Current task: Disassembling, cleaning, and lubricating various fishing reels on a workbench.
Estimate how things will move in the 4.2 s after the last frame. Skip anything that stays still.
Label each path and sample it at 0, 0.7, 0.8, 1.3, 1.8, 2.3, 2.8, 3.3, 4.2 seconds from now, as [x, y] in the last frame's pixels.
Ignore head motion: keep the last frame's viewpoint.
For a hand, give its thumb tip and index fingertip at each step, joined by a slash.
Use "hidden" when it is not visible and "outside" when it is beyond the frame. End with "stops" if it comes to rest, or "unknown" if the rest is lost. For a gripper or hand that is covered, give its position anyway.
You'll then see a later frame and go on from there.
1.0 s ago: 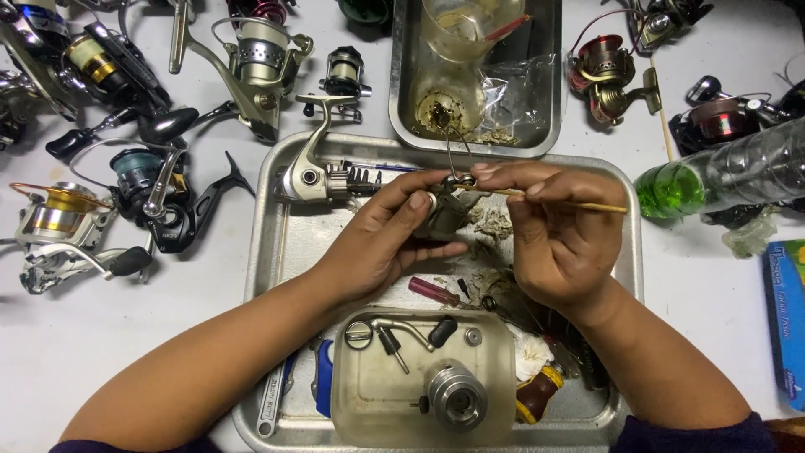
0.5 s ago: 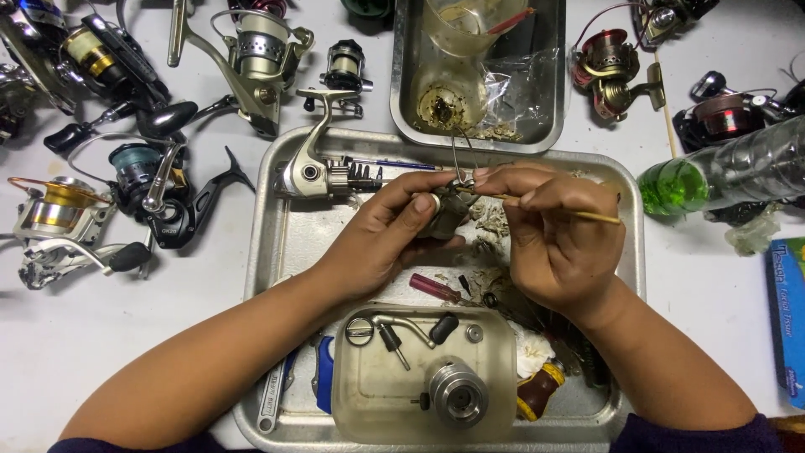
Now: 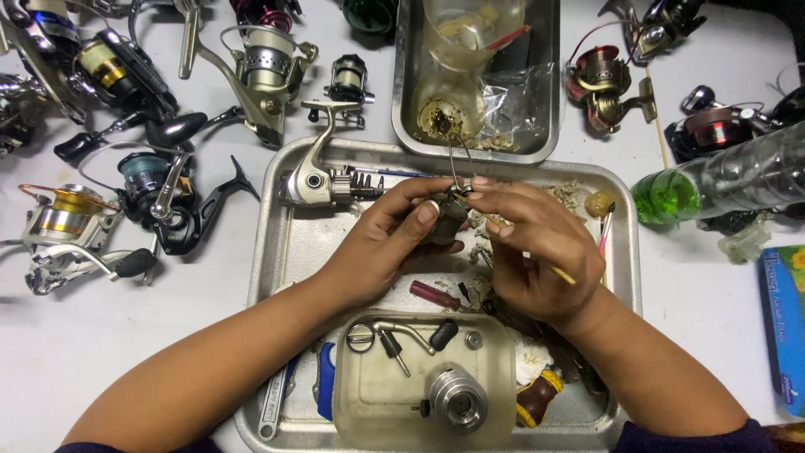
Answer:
grey reel rotor with wire bail: [444, 214] [396, 187] [398, 189] [406, 200] [410, 202] [410, 204] [412, 204] [407, 202] [444, 240]
thin wooden stick: [528, 247] [517, 191] [516, 192] [519, 192] [523, 197] [526, 197] [532, 201] [525, 197] [592, 272]
left hand: [429, 212]/[451, 187] [438, 217]/[438, 183] [444, 221]/[440, 183] [447, 224]/[440, 182] [453, 228]/[443, 171] [451, 226]/[441, 174] [452, 226]/[444, 180] [446, 220]/[444, 177] [474, 269]/[483, 235]
right hand: [499, 226]/[508, 235] [513, 191]/[526, 183] [509, 193]/[530, 182] [515, 192]/[534, 186] [517, 197]/[533, 196] [518, 199]/[533, 200] [518, 202]/[521, 192] [515, 200]/[518, 191] [563, 266]/[546, 252]

